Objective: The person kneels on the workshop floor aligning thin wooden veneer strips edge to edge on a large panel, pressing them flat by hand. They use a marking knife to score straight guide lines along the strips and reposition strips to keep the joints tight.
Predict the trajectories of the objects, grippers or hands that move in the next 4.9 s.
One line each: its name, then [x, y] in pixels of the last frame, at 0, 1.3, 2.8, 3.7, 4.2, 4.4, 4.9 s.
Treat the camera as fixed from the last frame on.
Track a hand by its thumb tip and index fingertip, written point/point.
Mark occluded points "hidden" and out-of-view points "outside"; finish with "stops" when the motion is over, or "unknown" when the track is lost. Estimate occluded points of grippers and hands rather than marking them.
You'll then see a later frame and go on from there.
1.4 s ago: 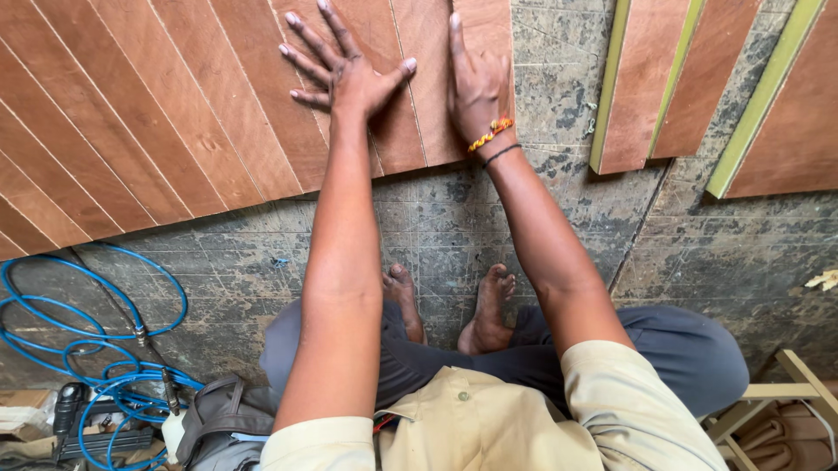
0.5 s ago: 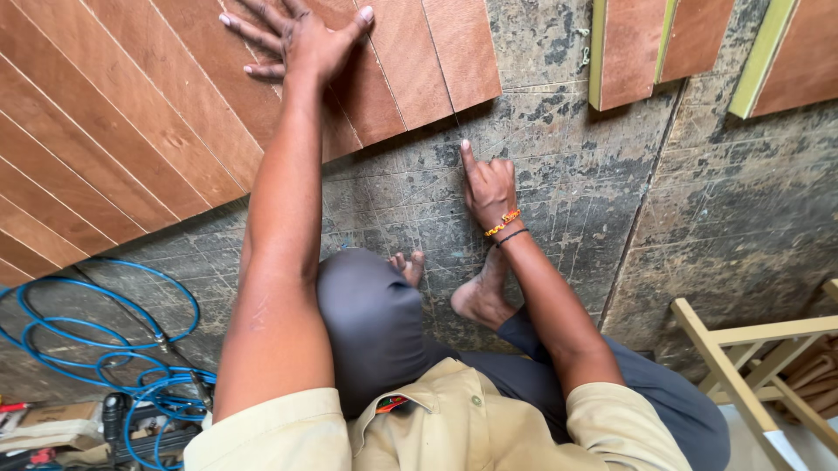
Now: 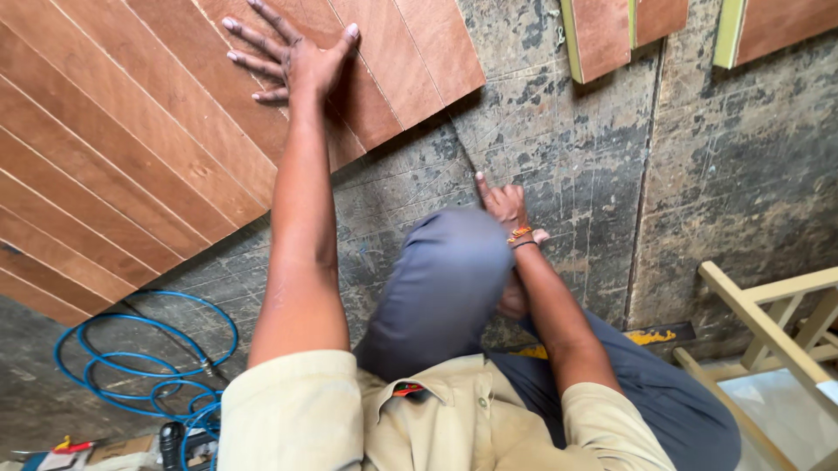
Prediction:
long knife with yellow taped handle: [462, 147] outside [468, 169] [465, 168] [465, 168] [462, 163] [464, 156]
foam-backed wooden strip: [439, 46] [439, 46] [439, 46] outside outside stops
left hand: [356, 34]/[245, 1] [367, 32]/[256, 1] [362, 34]/[254, 2] [361, 29]/outside [361, 29]/outside [362, 26]/outside [390, 48]/[415, 23]
right hand: [486, 197]/[478, 174] outside [489, 226]/[484, 200] [557, 74]/[606, 11] [506, 160]/[523, 146] [477, 206]/[497, 191] [487, 203]/[494, 201]

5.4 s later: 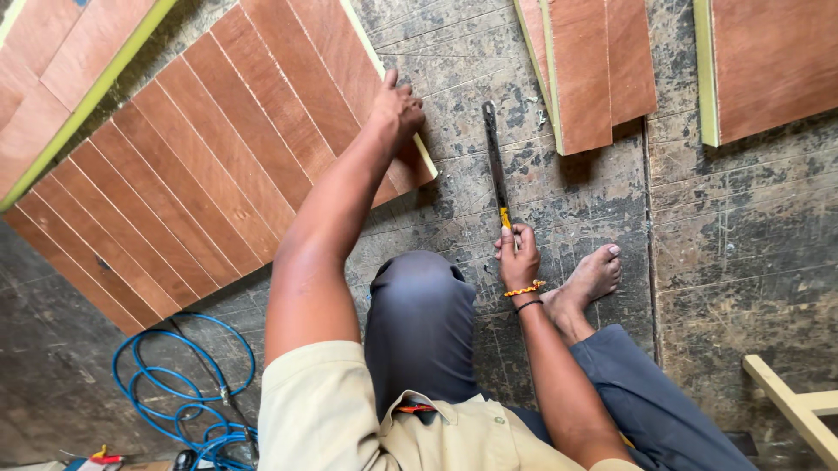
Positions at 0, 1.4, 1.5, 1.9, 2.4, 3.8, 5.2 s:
large striped wooden panel: [223, 164] [217, 193] [217, 193] [239, 184] [183, 166] stops
long knife with yellow taped handle: [498, 177] [516, 115] [511, 115] [502, 108] [416, 87] [353, 25] [402, 116]
left hand: [406, 128]/[407, 122] [421, 297]/[425, 297] [412, 205]/[398, 197] [405, 229]/[408, 178] [379, 139]/[299, 99] [388, 137]/[308, 101] [388, 137]/[312, 106]
right hand: [505, 230]/[507, 232] [495, 205]/[505, 185] [492, 207]/[498, 187] [485, 205]/[493, 185] [446, 162]/[448, 130] [389, 66]/[365, 28] [438, 167]/[422, 137]

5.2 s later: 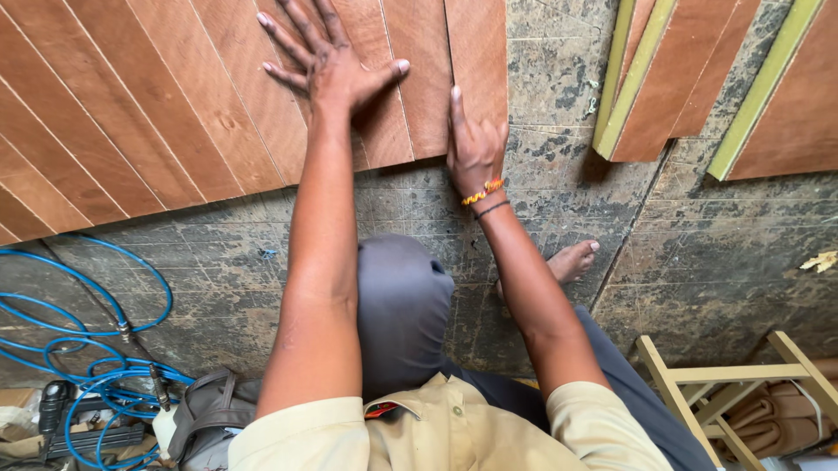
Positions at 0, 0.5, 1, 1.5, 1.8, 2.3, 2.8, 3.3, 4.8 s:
long knife with yellow taped handle: [450, 55] [461, 159] [465, 231] outside outside outside [447, 36] [462, 191] [457, 214]
foam-backed wooden strip: [478, 59] [478, 59] [478, 59] [478, 59] [478, 59] [478, 59] [478, 59] [478, 59] [668, 41]
left hand: [409, 69]/outside [407, 72]/[340, 24] [407, 66]/outside [408, 66]/outside [407, 68]/outside [408, 68]/outside [408, 71]/outside [409, 66]/outside [402, 59]/outside
right hand: [461, 124]/[460, 86] [467, 219]/[470, 195] [476, 305]/[480, 280] [462, 76]/[465, 38] [451, 7]/outside outside [460, 121]/[459, 80] [468, 255]/[467, 230] [613, 104]/[636, 90]

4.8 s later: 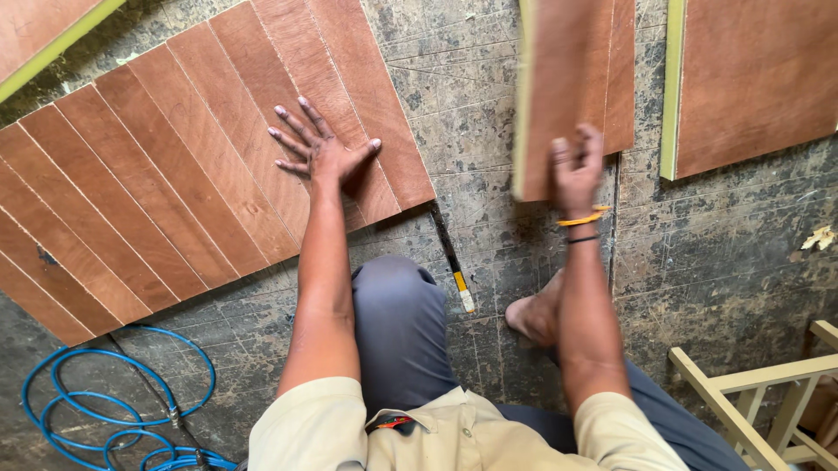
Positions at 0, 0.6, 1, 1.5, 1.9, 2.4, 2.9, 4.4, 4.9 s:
long knife with yellow taped handle: [450, 255] [450, 255] [450, 255] [450, 255] [450, 255] [450, 255] [450, 255] [461, 174] [346, 58]
foam-backed wooden strip: [555, 92] [597, 70] [608, 66] [593, 71] [605, 75] [635, 68] [607, 87] stops
left hand: [383, 143]/[297, 100] [384, 143]/[298, 101] [384, 143]/[298, 100] [384, 143]/[298, 101] [383, 143]/[296, 102] [382, 145]/[296, 103] [384, 145]/[296, 103] [341, 155]/[243, 130] [347, 159]/[250, 130]
right hand: [552, 141]/[569, 128] [556, 132]/[634, 93] [564, 141]/[644, 90] [559, 147]/[635, 88] [567, 146]/[654, 84] [592, 132]/[671, 66] [515, 215]/[521, 217] [440, 235]/[449, 214] [377, 110]/[365, 77]

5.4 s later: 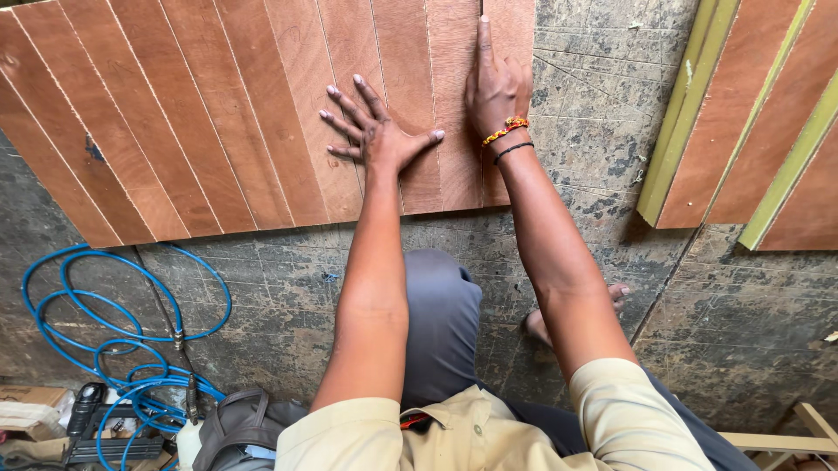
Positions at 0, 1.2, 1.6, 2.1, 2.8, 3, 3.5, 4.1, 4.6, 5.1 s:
long knife with yellow taped handle: [482, 8] [482, 57] [483, 152] [479, 241] [488, 61] [483, 35] [482, 33] [480, 55] [482, 116] [480, 197]
right hand: [482, 64]/[492, 19] [481, 115]/[489, 69] [481, 218]/[488, 189] [476, 303]/[483, 280] [489, 133]/[496, 97] [483, 90]/[491, 50] [483, 93]/[488, 44] [487, 107]/[489, 59] [483, 180]/[488, 143] [480, 260]/[485, 231]

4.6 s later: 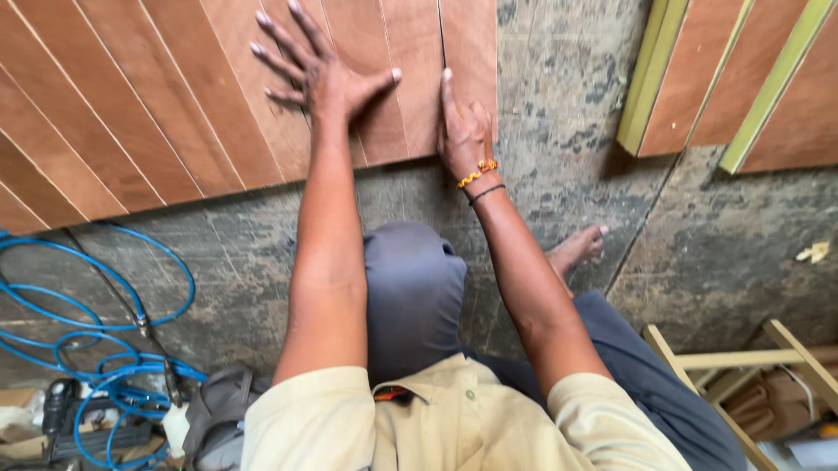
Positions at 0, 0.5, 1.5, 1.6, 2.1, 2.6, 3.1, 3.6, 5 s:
large striped wooden panel: [209, 94] [209, 94] [209, 94] [209, 94] [209, 94] [209, 94] [209, 94] [219, 80] [267, 66]
long knife with yellow taped handle: [443, 39] [450, 139] [456, 196] [456, 196] [456, 196] [456, 196] [456, 196] hidden [442, 202]
foam-backed wooden strip: [470, 59] [470, 59] [473, 55] [483, 52] [553, 34] [625, 32] [629, 88] stops
left hand: [397, 79]/[287, 7] [395, 79]/[293, 8] [393, 74]/[283, 0] [391, 74]/outside [388, 72]/outside [387, 72]/outside [389, 74]/outside [382, 71]/outside [462, 52]/outside
right hand: [451, 117]/[452, 70] [455, 208]/[458, 175] [462, 123]/[492, 111] [478, 119]/[503, 102] [512, 114]/[548, 77] [571, 72]/[603, 54] [480, 165]/[492, 155] [398, 87]/[434, 83] [453, 244]/[469, 240]

